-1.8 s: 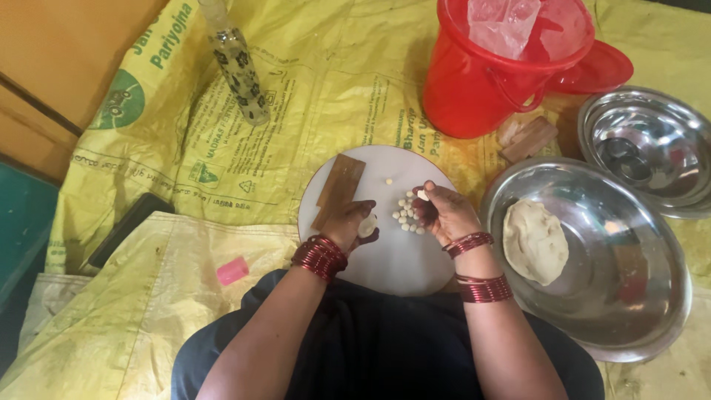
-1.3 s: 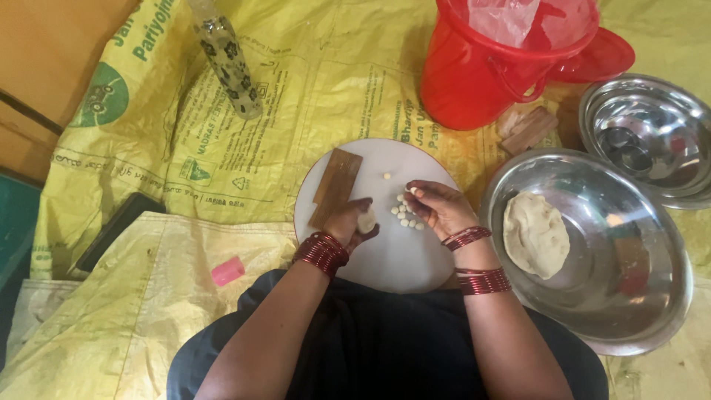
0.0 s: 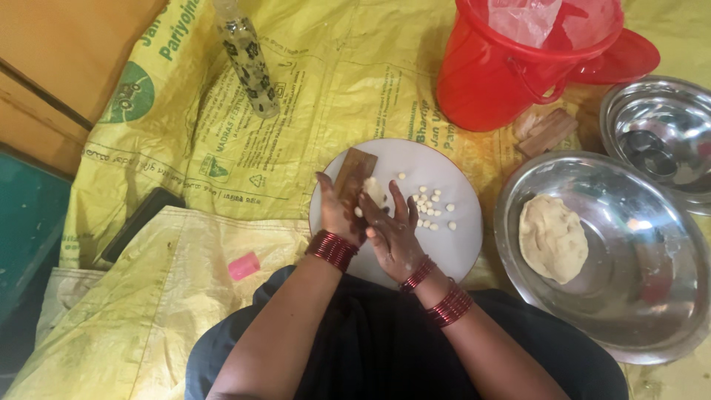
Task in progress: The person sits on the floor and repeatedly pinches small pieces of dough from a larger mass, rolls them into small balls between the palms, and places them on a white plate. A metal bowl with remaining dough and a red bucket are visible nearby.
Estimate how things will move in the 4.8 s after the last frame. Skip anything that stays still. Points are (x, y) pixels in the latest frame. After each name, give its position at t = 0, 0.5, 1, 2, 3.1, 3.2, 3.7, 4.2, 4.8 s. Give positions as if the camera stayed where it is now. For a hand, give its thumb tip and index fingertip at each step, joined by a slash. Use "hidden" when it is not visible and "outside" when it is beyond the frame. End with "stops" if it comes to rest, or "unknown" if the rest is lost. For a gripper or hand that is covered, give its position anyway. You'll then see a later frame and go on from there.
palm-sized dough lump: (373, 190) (368, 202) (380, 210) (382, 208) (366, 181) (370, 185) (367, 185) (365, 188) (373, 194)
left hand: (313, 173)/(359, 163) (371, 192)/(370, 189) (385, 209)/(388, 200) (395, 210)/(399, 201) (301, 160)/(359, 150) (306, 166)/(355, 157) (301, 166)/(357, 157) (302, 167)/(352, 158) (314, 166)/(355, 157)
right hand: (366, 230)/(359, 197) (432, 200)/(440, 198) (408, 211)/(402, 190) (402, 204)/(399, 203) (361, 236)/(353, 206) (361, 240)/(361, 197) (361, 244)/(362, 194) (354, 244)/(355, 196) (360, 236)/(358, 194)

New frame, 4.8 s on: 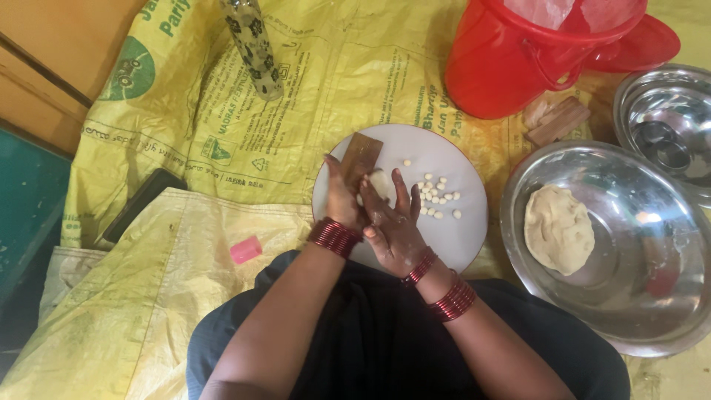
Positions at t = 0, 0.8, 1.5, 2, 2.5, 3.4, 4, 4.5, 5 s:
palm-sized dough lump: (380, 184) (373, 192) (367, 199) (369, 194) (370, 189) (359, 192) (368, 200) (391, 203) hidden
small dough ball: (360, 200) (401, 190) (395, 189) (398, 197) (405, 189) hidden hidden hidden hidden
left hand: (321, 154)/(363, 146) (394, 192)/(396, 193) (385, 179)/(389, 190) (390, 192)/(386, 198) (373, 167)/(380, 172) (364, 172)/(371, 175) (351, 152)/(381, 166) (394, 186)/(398, 179) (392, 184)/(397, 198)
right hand: (366, 227)/(366, 184) (395, 193)/(404, 161) (394, 195)/(406, 164) (393, 200)/(408, 171) (415, 183)/(406, 184) (471, 174)/(471, 179) (399, 195)/(399, 176) (404, 191)/(400, 182) (397, 194)/(395, 185)

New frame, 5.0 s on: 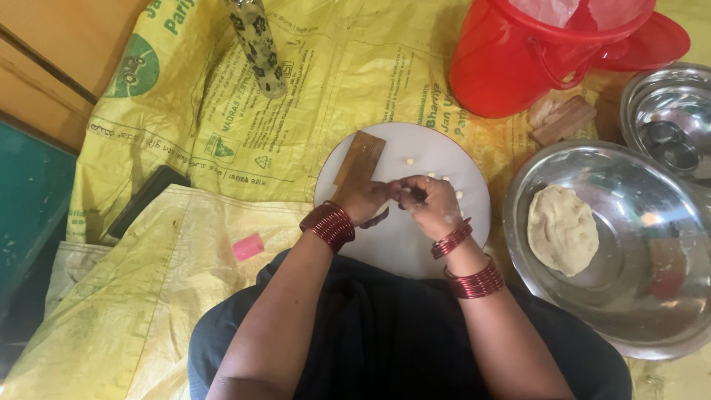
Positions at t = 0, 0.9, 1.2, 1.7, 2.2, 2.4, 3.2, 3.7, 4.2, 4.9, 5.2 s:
palm-sized dough lump: hidden hidden (373, 179) (377, 194) (388, 201) (383, 203) (390, 200) (395, 199) (346, 170) (369, 194) (372, 197)
small dough ball: hidden hidden hidden hidden hidden hidden hidden hidden (404, 183) (450, 177) hidden
left hand: (394, 184)/(398, 198) (337, 156)/(381, 149) (317, 151)/(365, 146) (345, 156)/(376, 150) (388, 172)/(399, 178) (375, 167)/(396, 175) (346, 186)/(383, 149) (334, 168)/(377, 160) (299, 150)/(339, 141) (378, 182)/(379, 179) (381, 195)/(380, 185)
right hand: (399, 194)/(397, 186) (364, 231)/(366, 180) (356, 230)/(358, 181) (407, 178)/(402, 174) (403, 188)/(403, 182) (418, 187)/(418, 182) (368, 236)/(371, 176) (359, 248)/(352, 187) (413, 178)/(403, 172) (452, 179)/(458, 179) (452, 173)/(453, 171)

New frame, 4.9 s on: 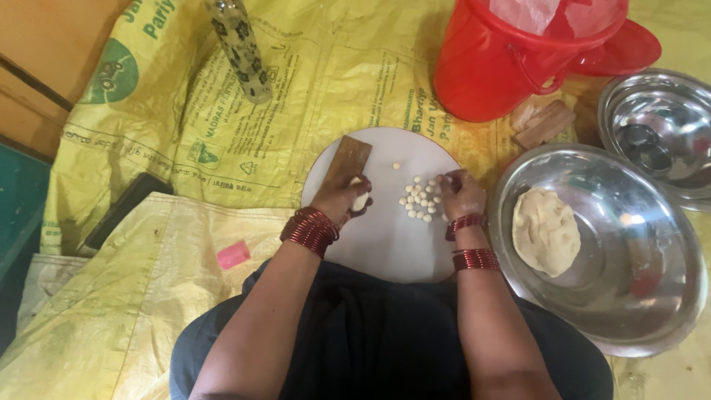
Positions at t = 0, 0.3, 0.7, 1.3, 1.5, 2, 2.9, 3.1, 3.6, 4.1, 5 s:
palm-sized dough lump: (359, 197) (362, 199) (367, 203) (372, 193) (371, 197) (360, 184) (339, 162) (369, 177) (370, 176) (371, 181) (354, 179)
small dough ball: hidden hidden hidden hidden hidden (384, 187) hidden hidden (345, 192) (366, 183) (399, 170)
left hand: (367, 185)/(368, 181) (371, 197)/(370, 188) (370, 191)/(376, 195) (373, 191)/(375, 193) (370, 187)/(375, 194) (376, 191)/(383, 182) (281, 155)/(337, 143) (312, 156)/(364, 152) (307, 159)/(357, 151) (310, 158)/(366, 153) (349, 163)/(355, 155)
right hand: (441, 180)/(448, 180) (441, 175)/(442, 173) (376, 210)/(375, 190) (382, 209)/(378, 183) (375, 208)/(373, 182) (395, 190)/(394, 187) (343, 227)/(338, 193) (349, 224)/(354, 176) (348, 223)/(350, 176) (359, 224)/(345, 181) (401, 174)/(405, 168)

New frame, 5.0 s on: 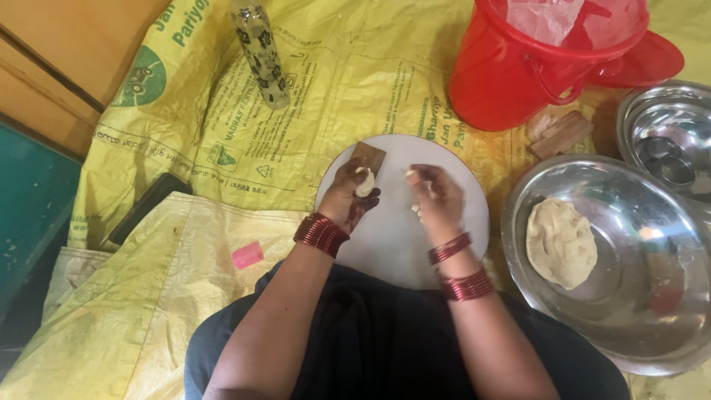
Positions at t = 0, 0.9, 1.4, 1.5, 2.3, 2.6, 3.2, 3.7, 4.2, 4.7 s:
palm-sized dough lump: (364, 182) (364, 213) (357, 196) (357, 195) (360, 204) hidden hidden hidden (345, 183) (371, 174)
small dough ball: (410, 174) (394, 197) (445, 175) (474, 172) hidden hidden hidden hidden hidden hidden
left hand: (360, 166)/(366, 159) (387, 195)/(386, 203) (367, 177)/(375, 179) (367, 173)/(373, 182) (342, 155)/(383, 182) (361, 163)/(375, 179) (368, 160)/(374, 175) (373, 169)/(371, 184) (336, 150)/(354, 173) (310, 154)/(362, 145)
right hand: (412, 178)/(415, 172) (389, 204)/(391, 174) (455, 174)/(449, 167) (481, 171)/(474, 164) (431, 180)/(424, 178) (363, 214)/(364, 199) (378, 199)/(373, 191) (378, 206)/(375, 195) (392, 202)/(378, 205) (358, 207)/(357, 194)

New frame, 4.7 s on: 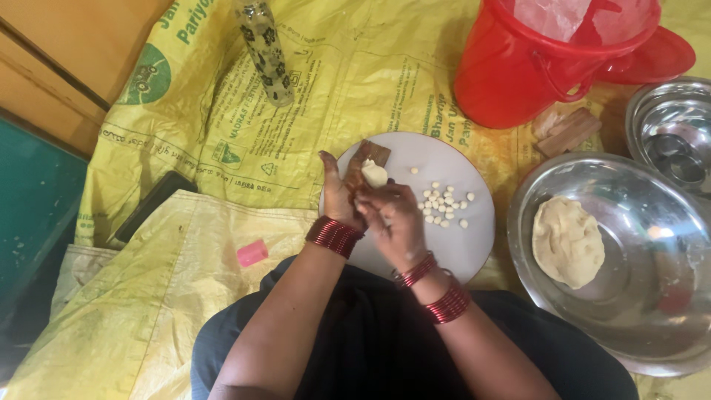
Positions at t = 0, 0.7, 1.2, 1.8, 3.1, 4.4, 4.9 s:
palm-sized dough lump: (374, 173) (360, 167) (353, 173) (379, 192) (397, 192) (362, 173) (374, 190)
small dough ball: hidden hidden hidden hidden (409, 195) (360, 207) hidden
left hand: (314, 154)/(366, 145) (299, 160)/(350, 146) (336, 154)/(345, 146) (385, 187)/(388, 176) (391, 191)/(400, 186) (336, 160)/(359, 149) (380, 193)/(382, 181)
right hand: (362, 206)/(361, 194) (361, 231)/(348, 188) (396, 191)/(400, 181) (405, 194)/(402, 177) (415, 190)/(415, 193) (366, 212)/(362, 198) (433, 200)/(430, 186)

